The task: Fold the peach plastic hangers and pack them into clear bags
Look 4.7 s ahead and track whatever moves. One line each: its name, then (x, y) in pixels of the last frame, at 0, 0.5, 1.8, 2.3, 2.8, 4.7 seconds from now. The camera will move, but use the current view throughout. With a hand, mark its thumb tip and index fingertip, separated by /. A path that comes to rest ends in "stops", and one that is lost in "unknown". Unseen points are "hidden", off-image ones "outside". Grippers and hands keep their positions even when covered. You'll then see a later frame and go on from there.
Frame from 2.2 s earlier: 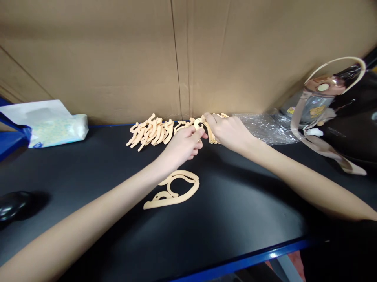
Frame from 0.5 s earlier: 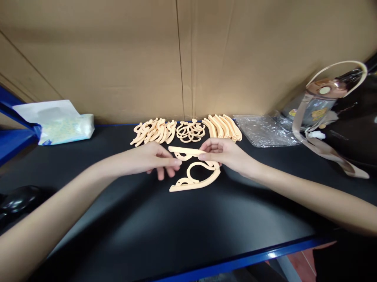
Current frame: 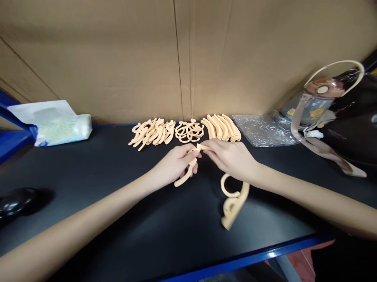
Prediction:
peach folding hanger: (232, 188) (265, 173) (184, 162) (181, 169) (181, 173) (265, 141)
left hand: (198, 150)/(199, 158) (198, 145)/(192, 154) (209, 159)/(193, 164) (210, 162)/(198, 164) (202, 163)/(191, 164) (192, 118)/(191, 127)
right hand: (210, 150)/(205, 149) (218, 135)/(217, 145) (215, 147)/(207, 140) (215, 157)/(206, 159) (218, 110)/(221, 116) (222, 100)/(219, 111)

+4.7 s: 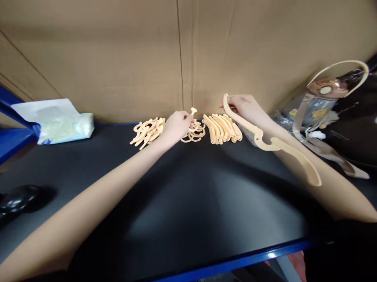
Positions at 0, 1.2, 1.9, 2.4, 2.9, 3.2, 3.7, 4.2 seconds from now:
peach folding hanger: (266, 141) (204, 124) hidden hidden hidden hidden hidden hidden
left hand: (193, 117)/(193, 127) (200, 126)/(200, 134) (165, 118)/(161, 117) (164, 122)/(149, 117) (162, 126)/(148, 123) (165, 124)/(150, 121) (164, 122)/(151, 119) (174, 124)/(161, 118)
right hand: (224, 100)/(220, 111) (215, 129)/(209, 132) (230, 113)/(229, 116) (225, 119)/(227, 119) (229, 120)/(229, 123) (226, 122)/(229, 123) (226, 122)/(226, 122) (223, 126)/(224, 122)

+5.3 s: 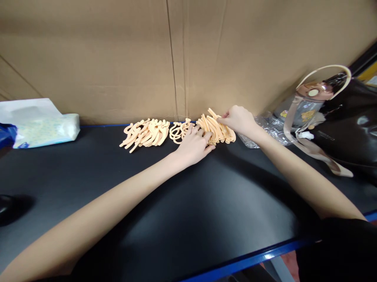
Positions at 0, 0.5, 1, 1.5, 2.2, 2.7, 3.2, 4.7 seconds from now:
left hand: (214, 146)/(211, 135) (210, 148)/(208, 133) (213, 160)/(209, 137) (177, 181)/(173, 156) (172, 183)/(172, 158) (172, 183)/(173, 159) (172, 183)/(173, 159) (151, 157)/(150, 148)
right hand: (220, 120)/(224, 124) (220, 116)/(221, 118) (225, 127)/(222, 120) (190, 187)/(186, 159) (192, 183)/(186, 161) stops

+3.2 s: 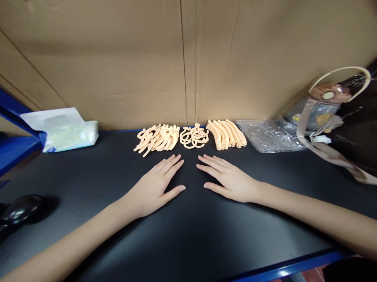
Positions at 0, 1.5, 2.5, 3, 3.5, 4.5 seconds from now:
flat peach hanger end piece: hidden hidden (150, 145) (201, 181) (204, 196) (204, 195)
left hand: (184, 187)/(184, 163) (163, 160)/(162, 151) (154, 151)/(152, 157) (184, 184)/(178, 197) (181, 174)/(181, 165) (178, 164)/(179, 156)
right hand: (205, 186)/(196, 167) (206, 186)/(198, 167) (206, 186)/(198, 168) (210, 176)/(206, 165) (208, 179)/(204, 176) (208, 180)/(204, 176)

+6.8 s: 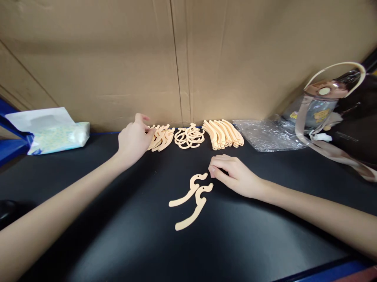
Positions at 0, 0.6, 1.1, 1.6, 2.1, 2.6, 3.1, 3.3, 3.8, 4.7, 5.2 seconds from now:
flat peach hanger end piece: (198, 209) (198, 209) (198, 209) (198, 209) (198, 209) (198, 209) (198, 209) (198, 209) (197, 217) (201, 233) (201, 233)
flat peach hanger end piece: (190, 192) (190, 192) (190, 192) (190, 192) (190, 192) (190, 192) (190, 192) (190, 192) (194, 197) (195, 213) (194, 216)
peach hanger hook: hidden (188, 132) (189, 130) (189, 127) (184, 174) (186, 182) (189, 183) (191, 185) (194, 187) (199, 202) (196, 201)
curved peach hanger arm: hidden hidden hidden hidden hidden hidden hidden hidden (217, 134) (197, 172) (197, 172)
left hand: (154, 128)/(150, 121) (181, 134)/(190, 133) (185, 131)/(190, 135) (183, 134)/(187, 139) (169, 186)/(176, 187) (171, 189)/(179, 188) (171, 189)/(183, 187) (174, 193)/(188, 186) (192, 260)/(205, 208) (191, 237)/(205, 211) (191, 235)/(202, 212)
right hand: (210, 166)/(217, 179) (211, 170)/(209, 180) (211, 168)/(214, 180) (212, 167)/(215, 180) (211, 167)/(217, 180) (215, 156)/(213, 153) (215, 141)/(219, 136) (212, 133)/(221, 134) (211, 130)/(217, 130) (212, 139)/(216, 140) (217, 130)/(221, 130)

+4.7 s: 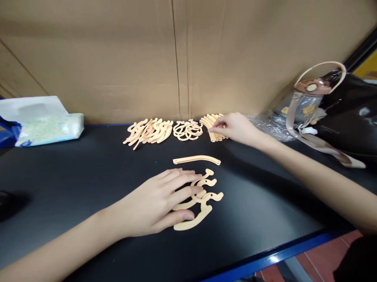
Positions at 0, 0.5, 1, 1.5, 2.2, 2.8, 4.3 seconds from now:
curved peach hanger arm: (214, 128) (216, 125) (201, 149) (196, 154) (199, 154) (198, 154) (196, 156)
left hand: (194, 216)/(205, 194) (194, 215)/(202, 195) (193, 213)/(201, 196) (190, 199)/(200, 178) (176, 173)/(182, 163) (177, 178)/(188, 164) (175, 171)/(182, 163)
right hand: (210, 131)/(214, 132) (215, 124)/(218, 124) (199, 150)/(204, 150) (197, 153)/(200, 152) (213, 163)/(214, 158) (213, 161)/(215, 160) (211, 166)/(204, 162)

